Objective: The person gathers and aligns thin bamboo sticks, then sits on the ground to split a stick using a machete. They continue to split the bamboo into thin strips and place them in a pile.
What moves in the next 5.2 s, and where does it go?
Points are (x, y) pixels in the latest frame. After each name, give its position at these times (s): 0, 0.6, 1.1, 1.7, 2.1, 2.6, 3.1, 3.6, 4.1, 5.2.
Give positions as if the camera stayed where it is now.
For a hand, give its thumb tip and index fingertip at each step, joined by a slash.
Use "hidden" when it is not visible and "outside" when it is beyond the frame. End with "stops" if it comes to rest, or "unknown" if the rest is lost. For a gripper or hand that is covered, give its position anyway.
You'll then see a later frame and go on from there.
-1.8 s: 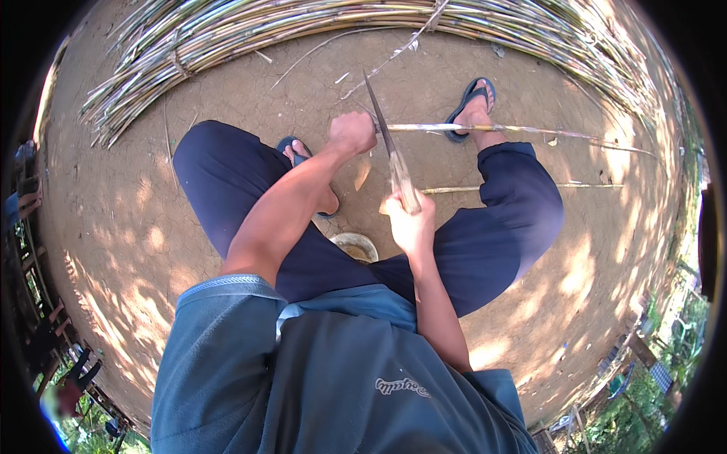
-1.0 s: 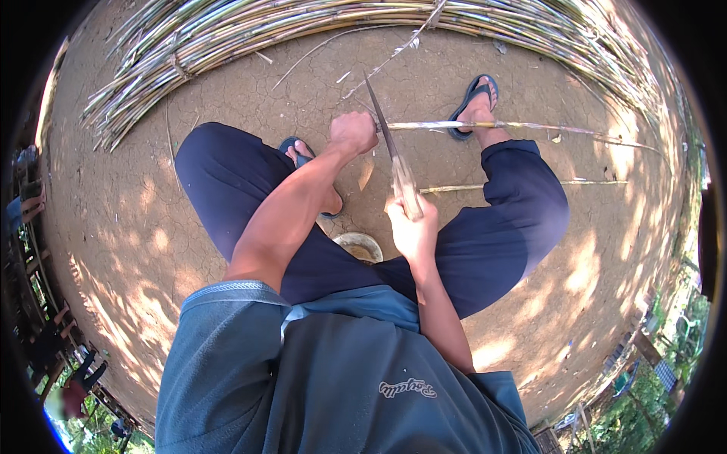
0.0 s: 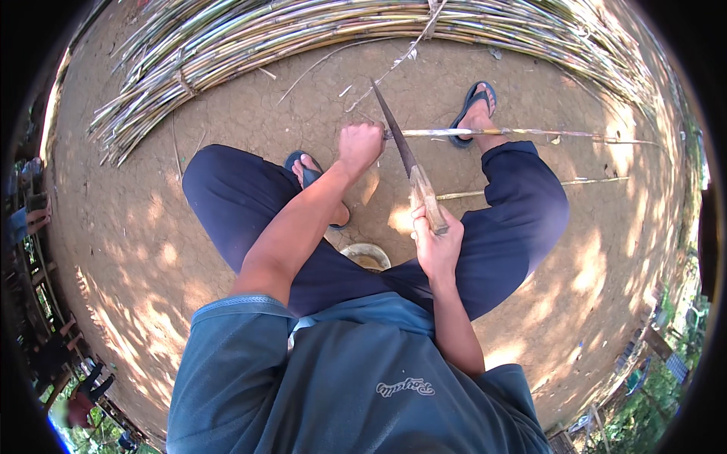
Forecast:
wooden-handled saw-like machete: (412, 166) (459, 144) (439, 150) (419, 180) (417, 182) (406, 192) (405, 195) (404, 198) (399, 192) (396, 191)
left hand: (378, 135)/(375, 137) (375, 137)/(370, 134) (383, 166)/(372, 158) (379, 169)/(373, 167) (380, 154)/(373, 148) (367, 161)/(362, 159) (366, 159)/(358, 157) (369, 156)/(362, 157) (368, 158)/(360, 159) (368, 164)/(359, 163)
right hand: (416, 217)/(415, 215) (445, 203)/(445, 204) (437, 212)/(436, 210) (429, 233)/(433, 226) (426, 233)/(433, 227) (422, 241)/(426, 235) (419, 247)/(422, 241) (416, 248)/(421, 245) (414, 246)/(415, 243) (412, 250)/(411, 250)

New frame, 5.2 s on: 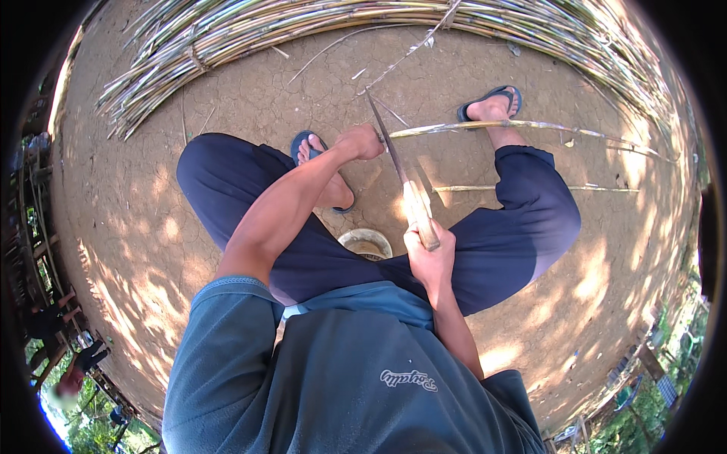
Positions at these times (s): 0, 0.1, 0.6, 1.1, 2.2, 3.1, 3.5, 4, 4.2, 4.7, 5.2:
wooden-handled saw-like machete: (402, 176) (407, 189) (401, 165) (410, 177) (415, 175) (404, 135) (408, 152) (422, 169) (412, 157) (412, 161) (404, 165)
left hand: (376, 147)/(367, 145) (379, 147)/(369, 143) (377, 147)/(369, 145) (376, 146)/(370, 144) (383, 146)/(375, 143) (379, 144)/(376, 142) (376, 140)/(374, 138) (379, 134)/(376, 130) (381, 141)/(380, 138) (379, 140)/(378, 139) (374, 142)/(373, 141)
right hand: (414, 237)/(413, 237) (417, 244)/(418, 246) (414, 227)/(415, 229) (418, 237)/(417, 237) (422, 232)/(423, 234) (417, 198)/(418, 199) (418, 216)/(421, 218) (426, 231)/(428, 231) (421, 218)/(423, 218) (417, 214)/(419, 215) (411, 220)/(412, 214)

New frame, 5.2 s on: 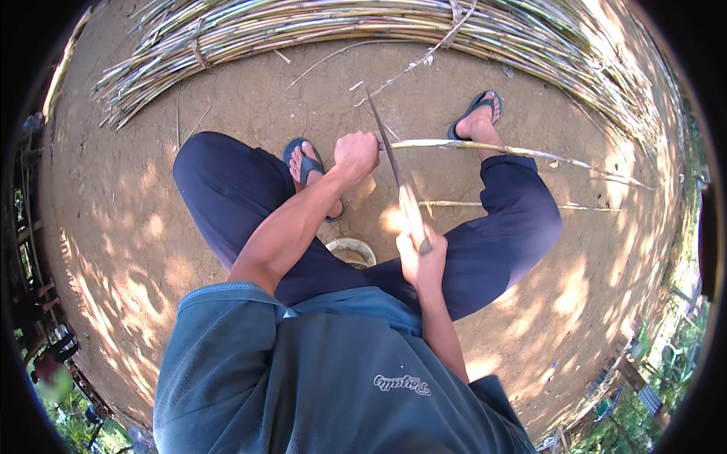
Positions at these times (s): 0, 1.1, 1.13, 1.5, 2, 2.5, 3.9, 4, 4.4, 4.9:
wooden-handled saw-like machete: (399, 179) (404, 182) (405, 177) (404, 168) (402, 185) (400, 160) (394, 170) (401, 186) (398, 162) (391, 174)
right hand: (402, 233)/(403, 227) (408, 235)/(411, 237) (408, 230)/(411, 232) (406, 227)/(409, 227) (405, 230)/(407, 228) (405, 218)/(407, 219) (402, 223)/(405, 224) (404, 231)/(407, 231) (400, 210)/(402, 210) (398, 228)/(399, 226)

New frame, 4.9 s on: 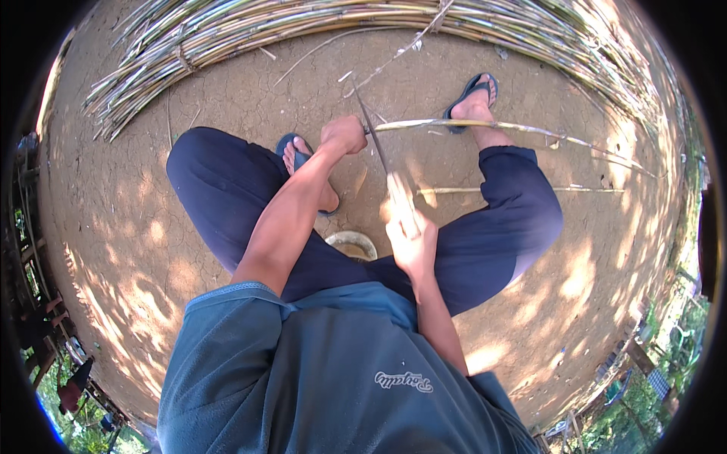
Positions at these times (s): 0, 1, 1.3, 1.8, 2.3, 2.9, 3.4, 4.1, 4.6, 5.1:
wooden-handled saw-like machete: (384, 165) (390, 181) (388, 178) (384, 147) (379, 149) (483, 118) (560, 255) hidden hidden hidden
long thin bamboo stick: (504, 125) (508, 128) (505, 129) (507, 131) (507, 133) (512, 129) (516, 125) (519, 139) (532, 157) (535, 166)
left hand: (358, 141)/(354, 137) (356, 140)/(353, 135) (357, 140)/(354, 136) (360, 144)/(356, 142) (360, 144)/(357, 140) (372, 133)/(365, 128) (370, 132)/(362, 126) (387, 145)/(374, 136) (411, 163)/(408, 148) (418, 164)/(429, 154)
right hand: (395, 220)/(395, 218) (397, 224)/(396, 217) (394, 225)/(394, 220) (390, 206)/(393, 209) (387, 197)/(390, 198) (470, 184)/(469, 182) (536, 265)/(535, 267) (483, 264)/(484, 267) (455, 164)/(474, 143) (447, 173)/(484, 166)

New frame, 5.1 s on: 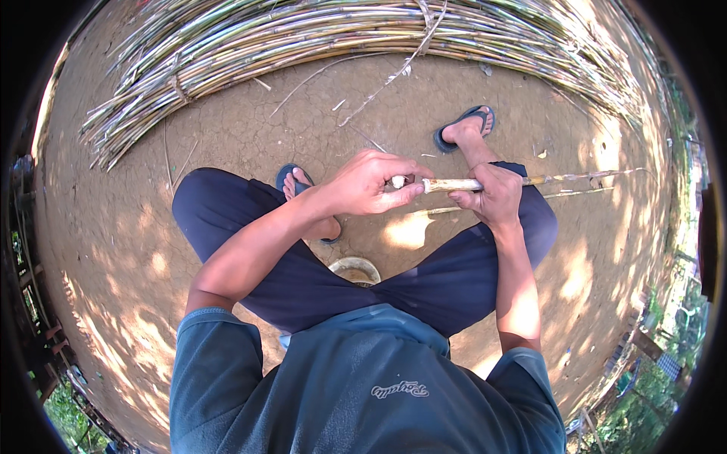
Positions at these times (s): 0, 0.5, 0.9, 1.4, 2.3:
long thin bamboo stick: (525, 182) (525, 183) (517, 187) (533, 173) (551, 168)
left hand: (419, 192)/(427, 180) (410, 198)/(423, 186) (395, 182)/(397, 166) (406, 153)/(405, 143) (389, 155)/(387, 145)
right hand: (445, 196)/(477, 185) (441, 201)/(476, 192) (437, 208)/(468, 197) (420, 188)/(439, 172) (539, 452)/(580, 420)

